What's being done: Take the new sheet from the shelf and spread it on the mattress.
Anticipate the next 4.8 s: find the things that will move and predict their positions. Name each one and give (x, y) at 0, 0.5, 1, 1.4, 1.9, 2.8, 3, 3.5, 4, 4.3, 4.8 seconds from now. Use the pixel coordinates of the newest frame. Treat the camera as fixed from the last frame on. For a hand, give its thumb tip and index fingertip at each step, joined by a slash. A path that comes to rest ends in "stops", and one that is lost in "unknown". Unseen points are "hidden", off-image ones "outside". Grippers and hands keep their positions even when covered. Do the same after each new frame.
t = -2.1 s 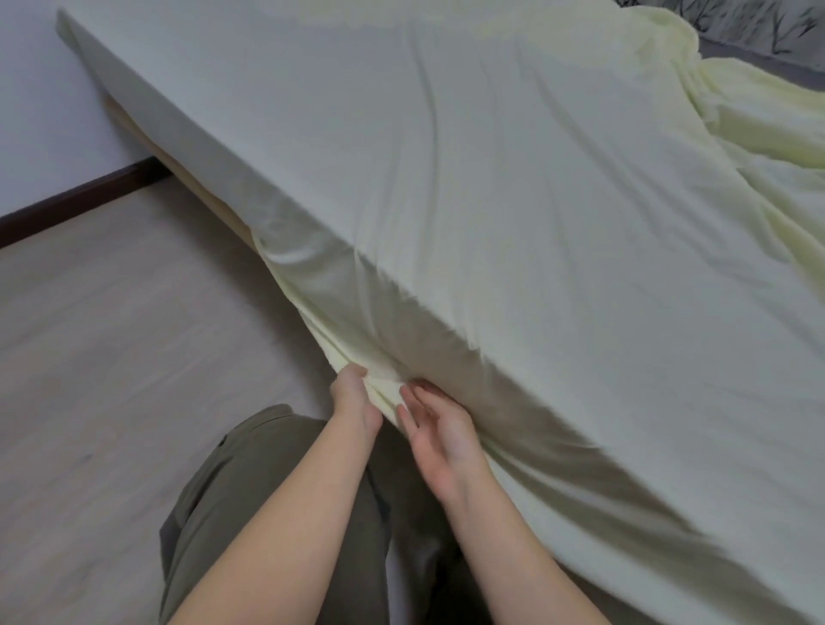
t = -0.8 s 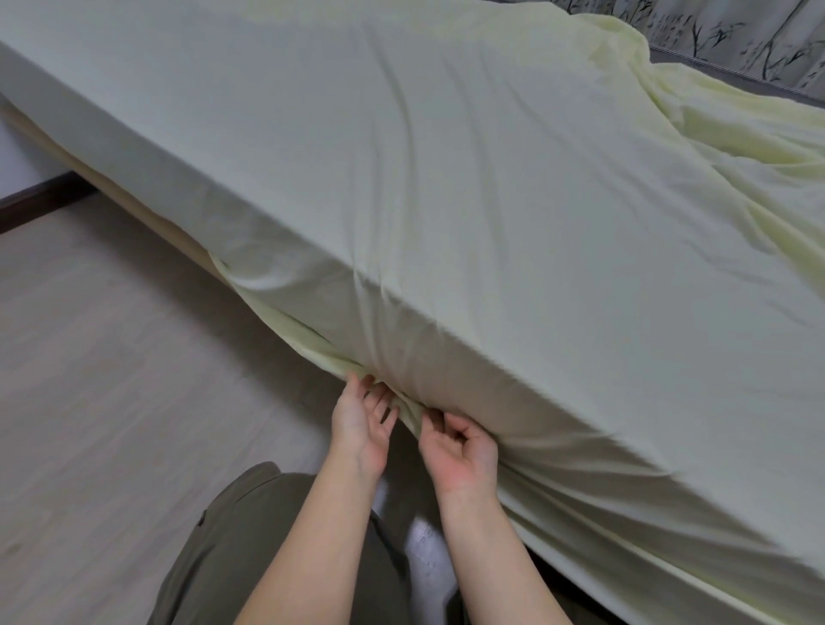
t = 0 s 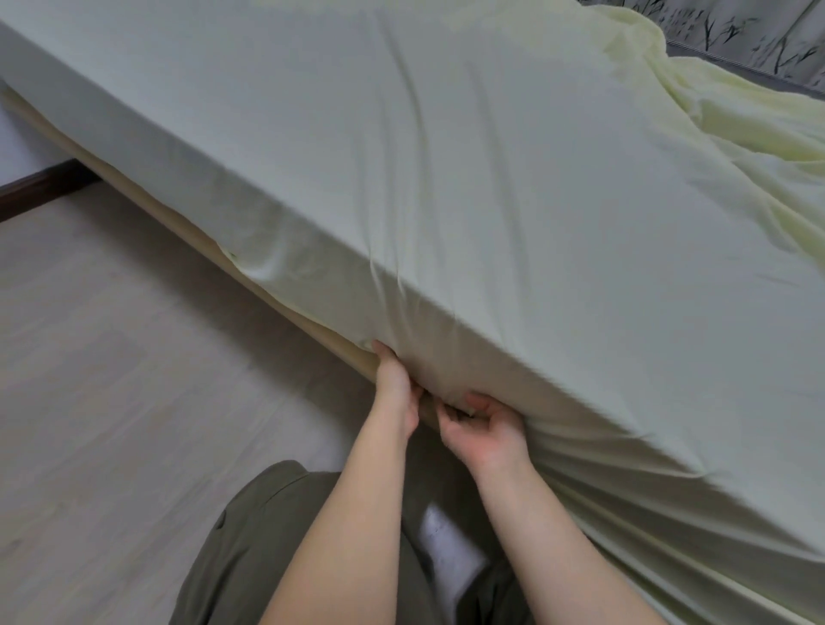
pale yellow bed sheet: (496, 219) (489, 208) (494, 215) (490, 213) (486, 226) (550, 235) (575, 251) (798, 345) outside outside outside
left hand: (375, 337)/(411, 339) (324, 316)/(332, 308) (311, 316)/(328, 302) (275, 296)/(291, 295) (274, 287)/(296, 271) (395, 393)/(397, 381) (468, 445)/(471, 406) (723, 624)/(743, 610) outside outside outside
right hand: (460, 405)/(461, 380) (467, 411)/(465, 385) (467, 415)/(466, 399) (463, 416)/(460, 395) (463, 417)/(460, 400) (468, 425)/(469, 416) (520, 469)/(506, 447) outside outside outside outside

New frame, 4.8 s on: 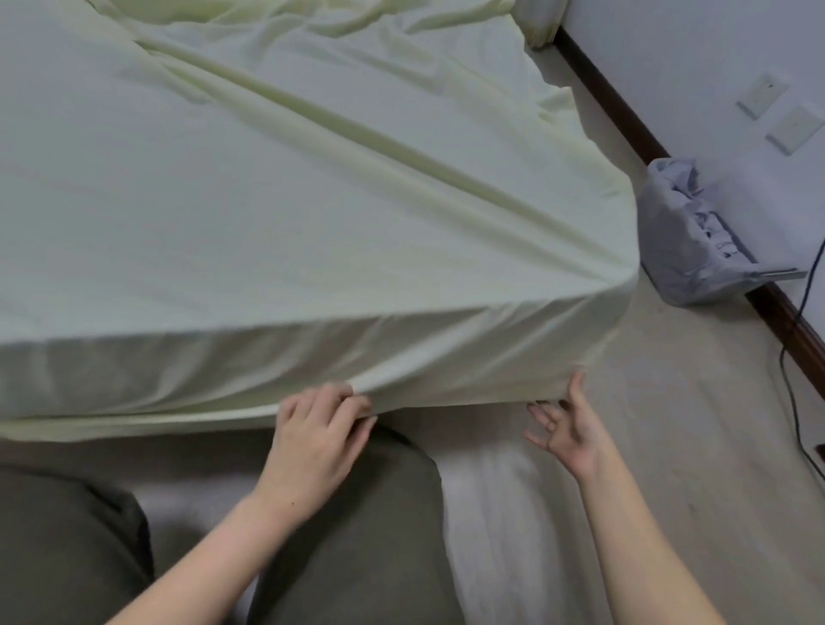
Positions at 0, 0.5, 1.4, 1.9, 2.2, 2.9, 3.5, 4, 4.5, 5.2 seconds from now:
pale yellow bed sheet: (271, 187) (287, 213) (247, 222) (255, 230) (258, 230) (253, 235) (253, 227) (239, 229) (220, 228) (167, 226)
left hand: (370, 416)/(361, 406) (266, 415)/(276, 416) (247, 469)/(251, 441) (255, 423)/(256, 430) (226, 414)/(242, 414) (215, 390)/(227, 375) (200, 384)/(238, 372) (202, 389)/(236, 371) (202, 390)/(230, 379) (76, 383)/(111, 367)
right hand: (571, 373)/(544, 380) (566, 406)/(557, 382) (524, 421)/(518, 413) (486, 410)/(497, 405) (500, 405)/(496, 399) (446, 367)/(465, 369) (458, 360)/(466, 350) (330, 386)/(334, 369) (344, 366)/(352, 339) (345, 370)/(346, 343)

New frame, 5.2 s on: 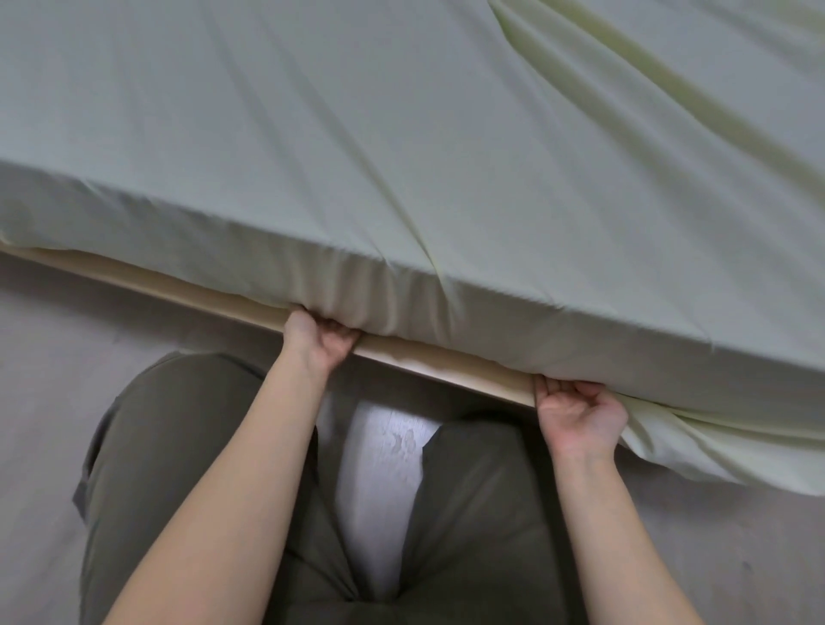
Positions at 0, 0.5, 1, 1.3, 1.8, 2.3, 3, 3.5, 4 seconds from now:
pale yellow bed sheet: (445, 174) (438, 170) (471, 179) (480, 175) (481, 185) (500, 195) (574, 199) (641, 152) (643, 120)
left hand: (317, 299)/(339, 291) (255, 279)/(268, 269) (350, 323)/(375, 325) (343, 296)/(384, 300) (322, 299)/(374, 295) (423, 386)/(439, 370) (560, 409)/(577, 409) (713, 282)/(699, 227) (690, 291)/(676, 238)
right hand: (571, 382)/(579, 354) (571, 382)/(578, 350) (575, 380)/(576, 349) (582, 373)/(575, 347) (577, 390)/(568, 367) (574, 388)/(562, 365) (789, 450)/(769, 453) (822, 290)/(804, 240) (803, 273)/(774, 227)

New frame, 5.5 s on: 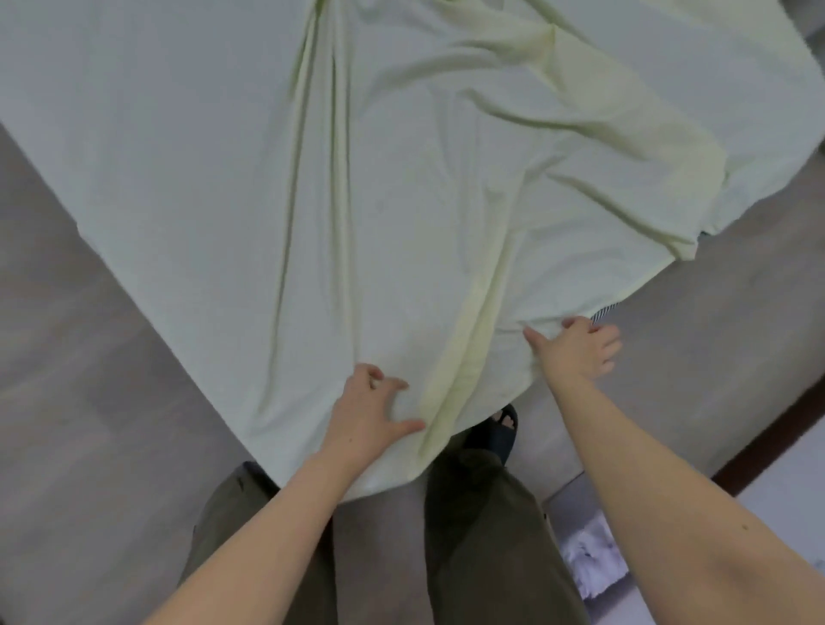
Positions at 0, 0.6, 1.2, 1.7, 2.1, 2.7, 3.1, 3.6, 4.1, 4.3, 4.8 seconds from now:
pale yellow bed sheet: (387, 180) (413, 227) (367, 256) (372, 298) (364, 256) (359, 334) (348, 323) (349, 319) (363, 322) (365, 331) (360, 342)
left hand: (428, 421)/(407, 380) (487, 470)/(480, 462) (376, 405)/(365, 371) (372, 415)/(366, 381) (331, 509)/(292, 489) (316, 476)/(327, 482) (319, 488)/(322, 486) (297, 453)/(296, 445) (286, 454)/(297, 442) (257, 483)/(284, 461) (320, 487)/(320, 474)
right hand: (525, 331)/(558, 329) (483, 429)/(457, 365) (469, 394)/(455, 349) (476, 394)/(470, 362) (556, 410)/(533, 397) (368, 479)/(370, 474) (368, 481)/(371, 471) (364, 477)/(354, 474) (354, 472)/(356, 472) (359, 461)/(361, 465) (362, 462)/(353, 455)

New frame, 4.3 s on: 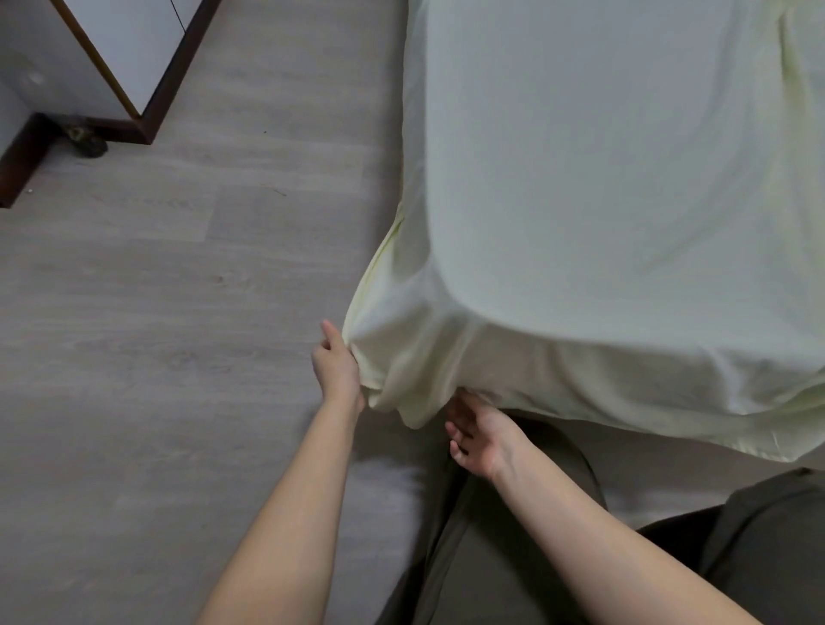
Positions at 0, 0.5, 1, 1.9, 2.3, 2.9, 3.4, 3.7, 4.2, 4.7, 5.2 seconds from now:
pale yellow bed sheet: (619, 200) (615, 197) (615, 190) (601, 178) (602, 181) (604, 196) (643, 199) (642, 203) stops
left hand: (326, 319)/(355, 339) (390, 375)/(395, 367) (424, 392)/(423, 376) (407, 380)/(439, 395) (410, 378)/(409, 381) (427, 402)/(432, 405) (448, 412)/(432, 406) (401, 408)/(389, 417) (399, 399)/(385, 393) (409, 369)/(426, 366) (423, 343)/(435, 336)
right hand: (450, 388)/(447, 396) (461, 384)/(452, 373) (454, 400)/(454, 366) (458, 387)/(453, 358) (458, 389)/(447, 353) (453, 390)/(446, 358) (528, 400)/(527, 403) (535, 413)/(540, 420) (513, 396)/(504, 381) (501, 395)/(499, 363) (511, 386)/(497, 357)

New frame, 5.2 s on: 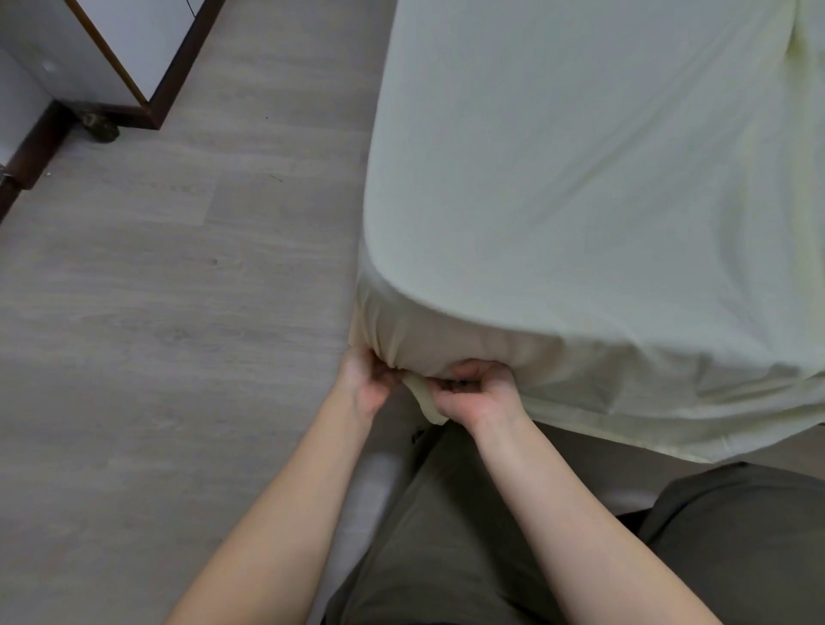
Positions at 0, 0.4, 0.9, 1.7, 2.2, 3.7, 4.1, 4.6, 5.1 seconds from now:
pale yellow bed sheet: (593, 200) (591, 207) (585, 223) (623, 189) (806, 141) outside outside (737, 215) (680, 226)
left hand: (379, 332)/(395, 325) (375, 304)/(410, 297) (355, 302)/(355, 294) (603, 419)/(623, 415) outside outside outside (493, 397)/(504, 403) (545, 416)/(527, 409)
right hand: (449, 378)/(442, 348) (448, 377)/(458, 353) (446, 385)/(451, 359) (796, 422)/(777, 415) outside outside outside (649, 428)/(631, 420) (623, 418)/(623, 427)

